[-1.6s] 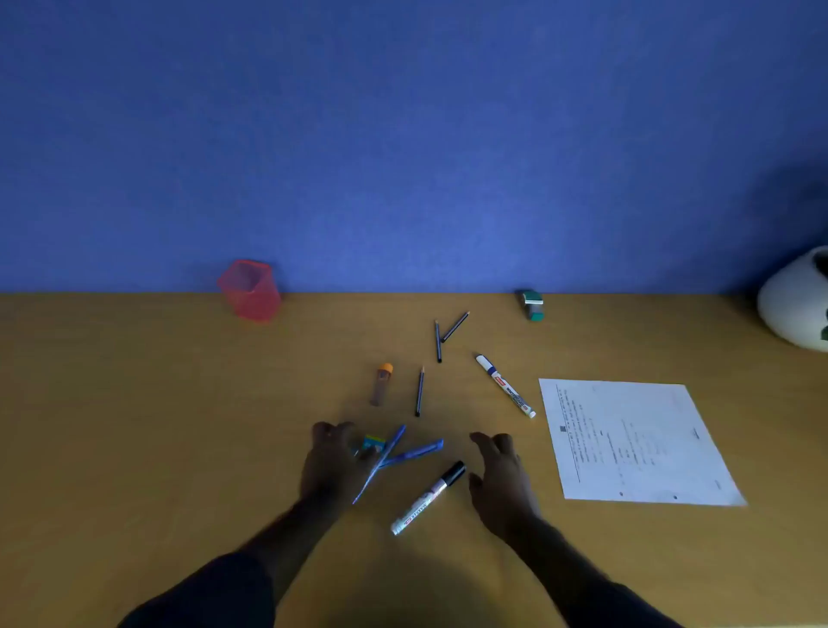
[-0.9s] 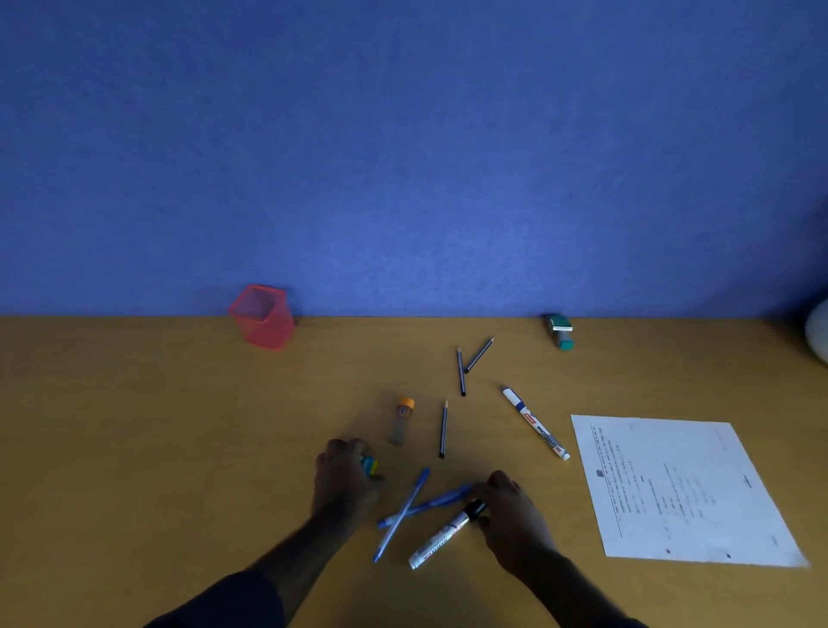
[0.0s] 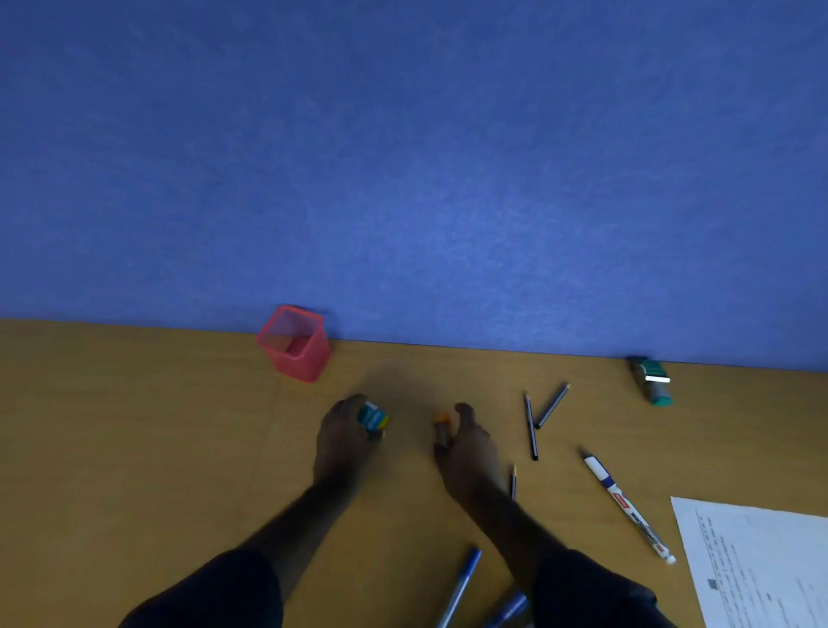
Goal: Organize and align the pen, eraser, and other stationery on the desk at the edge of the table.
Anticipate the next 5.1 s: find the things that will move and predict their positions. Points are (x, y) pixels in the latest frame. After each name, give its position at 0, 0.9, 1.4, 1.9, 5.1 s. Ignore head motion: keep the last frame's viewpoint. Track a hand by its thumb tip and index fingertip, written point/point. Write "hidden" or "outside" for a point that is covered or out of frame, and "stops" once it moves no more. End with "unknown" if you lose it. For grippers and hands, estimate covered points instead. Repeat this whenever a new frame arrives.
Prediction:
teal and yellow erasers: (374, 418) (379, 352) stops
tube with orange cap: (444, 425) (419, 346) stops
blue ballpoint pen: (459, 588) (459, 588) (459, 588) (457, 577) (386, 367)
white marker with blue cap: (629, 508) (629, 508) (629, 508) (629, 508) (609, 481)
dark striped pencil: (514, 483) (514, 483) (514, 483) (514, 483) (503, 456)
left hand: (378, 434)/(368, 402) (373, 363)/(366, 343) (388, 425)/(376, 400) outside/(467, 573) (488, 475)/(496, 439)
right hand: (438, 431)/(453, 405) (417, 364)/(415, 359) (473, 410)/(476, 402) (537, 523)/(522, 508) (604, 481)/(607, 468)

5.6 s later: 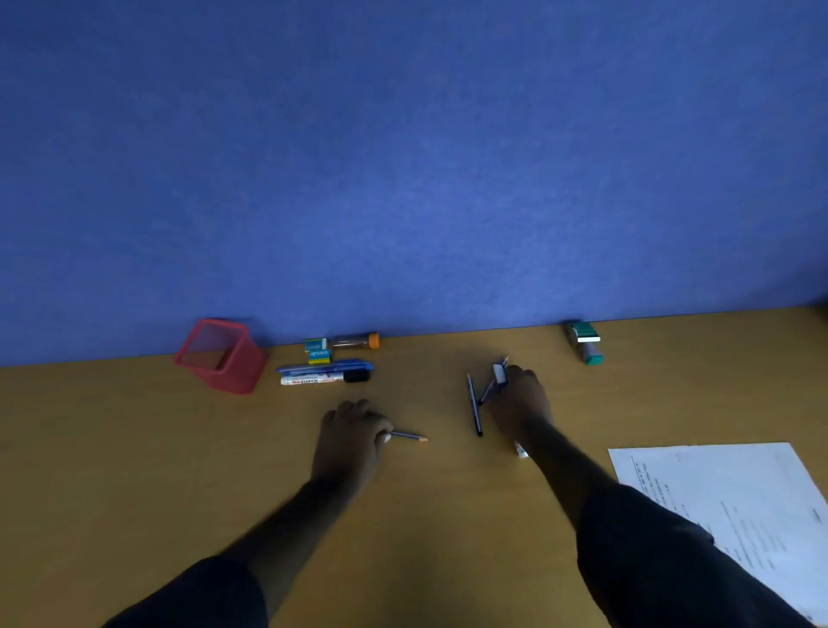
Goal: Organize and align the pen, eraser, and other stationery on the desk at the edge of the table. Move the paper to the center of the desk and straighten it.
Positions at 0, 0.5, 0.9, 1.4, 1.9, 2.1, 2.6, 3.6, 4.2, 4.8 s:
white marker with blue cap: (508, 405) (445, 374) (418, 340) (416, 340) (423, 344) stops
dark striped pencil: (402, 435) (397, 400) (402, 369) (397, 357) stops
dark striped pencil: (474, 404) (417, 364) (422, 357) (429, 348) (436, 350) stops
dark striped pencil: (492, 383) (464, 365) (443, 351) (418, 334) stops
printed sheet of paper: (737, 511) (737, 511) (737, 511) (737, 511) (737, 511) (737, 511) (724, 516) (661, 514) (666, 507) (597, 438)
left hand: (384, 437)/(389, 433) (375, 398)/(383, 391) (382, 373)/(390, 371) (376, 367)/(381, 360) (381, 431)/(377, 411) (393, 461)/(388, 442) (446, 528)/(435, 504) (634, 574)/(602, 511) (648, 528)/(635, 534) (577, 398)/(510, 360)
right hand: (492, 386)/(504, 371) (441, 373)/(422, 356) (420, 351)/(414, 332) (455, 364)/(446, 333) (488, 415)/(494, 381) (516, 454)/(522, 418) (611, 520)/(645, 500) (671, 563)/(681, 482) (681, 515)/(702, 453) (681, 460)/(672, 447)

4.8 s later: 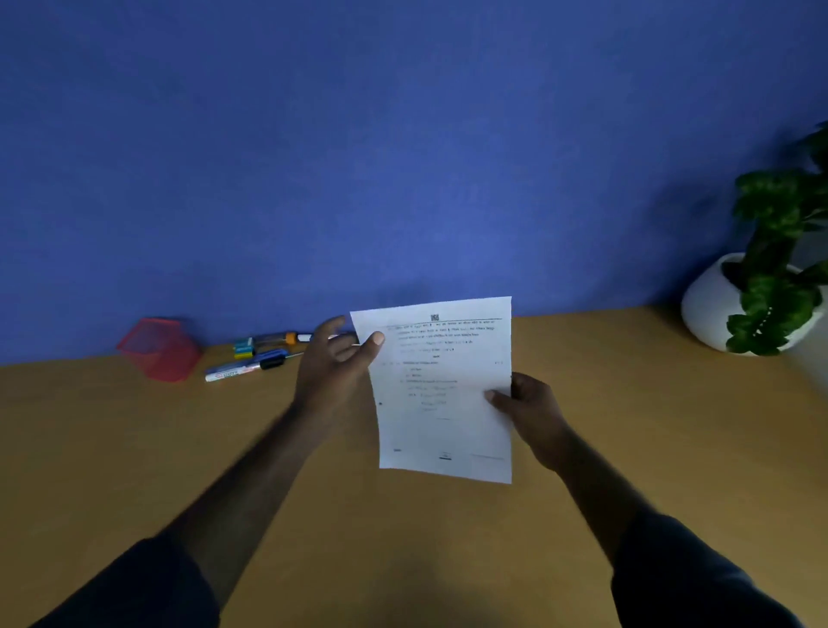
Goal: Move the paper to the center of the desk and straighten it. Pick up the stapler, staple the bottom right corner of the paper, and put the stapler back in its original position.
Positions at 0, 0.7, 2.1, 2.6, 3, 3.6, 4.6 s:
printed sheet of paper: (440, 390) (344, 459) (338, 461) stops
green and grey stamp (stapler): (463, 334) (463, 334) (463, 334) (448, 366) (433, 397) (404, 456) (386, 514)
left hand: (380, 333)/(350, 319) (294, 474)/(291, 470) unknown
right hand: (489, 396)/(486, 388) (388, 456)/(392, 440) (442, 366)/(459, 358) unknown

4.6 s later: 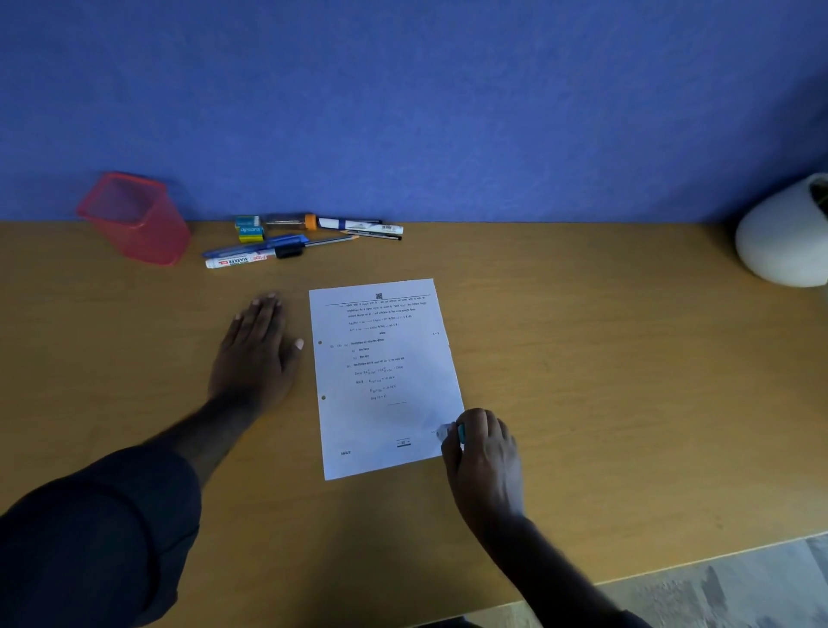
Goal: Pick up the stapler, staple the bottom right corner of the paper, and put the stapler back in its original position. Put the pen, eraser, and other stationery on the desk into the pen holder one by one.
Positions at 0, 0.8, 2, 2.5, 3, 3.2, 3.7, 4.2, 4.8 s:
green and grey stamp (stapler): (453, 433) (464, 396) (512, 243) (505, 236) stops
right hand: (451, 430)/(460, 437) (472, 386)/(475, 393) (509, 260)/(523, 255) (501, 257)/(517, 245) (472, 300)/(486, 288) (446, 320)/(458, 309) (384, 317)/(393, 309) (314, 280)/(312, 259) (276, 255)/(277, 238)

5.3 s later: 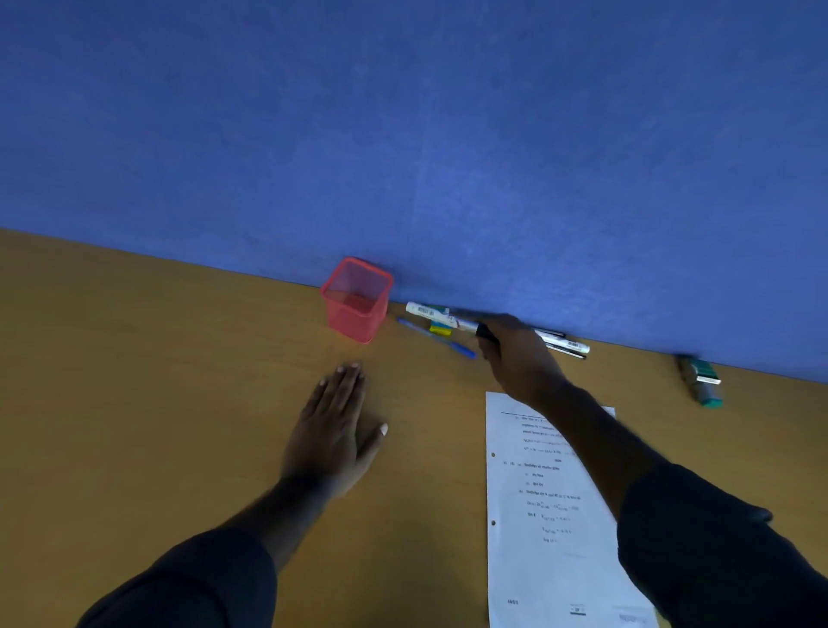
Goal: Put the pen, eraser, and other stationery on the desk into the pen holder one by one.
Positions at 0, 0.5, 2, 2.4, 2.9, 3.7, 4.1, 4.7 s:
blue ballpoint pen: (455, 317) (384, 281) (376, 289) (376, 289) (376, 289) (376, 289) (376, 289) hidden
white marker with black cap: (450, 320) (382, 287) (372, 309) stops
white marker with blue cap: (560, 342) hidden (546, 339) (542, 359) (501, 297) (390, 242) (392, 259) (382, 284)
dark striped pencil: (515, 348) (515, 348) (515, 348) (510, 345) (482, 283) (393, 204) (362, 303) (362, 303)
right hand: (481, 337)/(473, 331) (417, 280)/(407, 278) (538, 366)/(527, 329) (530, 359)/(523, 340) (497, 303)/(496, 293) (387, 233)/(390, 235) (385, 243)/(387, 248) (424, 277)/(423, 274)

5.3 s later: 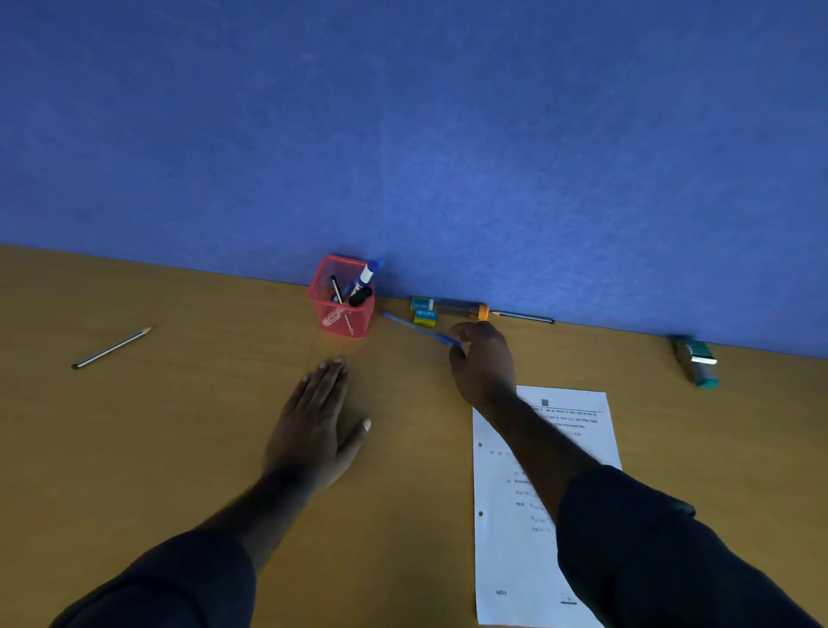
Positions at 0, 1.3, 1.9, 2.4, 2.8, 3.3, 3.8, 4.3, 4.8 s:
blue ballpoint pen: (424, 330) (402, 253) (351, 282) (347, 291) stops
dark striped pencil: (113, 347) (113, 347) (113, 347) (113, 347) (147, 344) (264, 348) (309, 338) (339, 280) (344, 292)
left hand: (364, 419)/(342, 370) (367, 417)/(345, 365) (347, 419)/(341, 365) (177, 356)/(190, 336) (134, 354)/(144, 343) (248, 347)/(255, 340) (310, 368)/(303, 347) (321, 415)/(308, 361) (322, 415)/(309, 360)
right hand: (454, 347)/(451, 330) (414, 250)/(419, 235) (362, 266)/(361, 258) (345, 290)/(353, 270) (322, 332)/(329, 313) (256, 350)/(278, 328) (341, 320)/(329, 326) (358, 252)/(363, 270) (374, 275)/(376, 278)

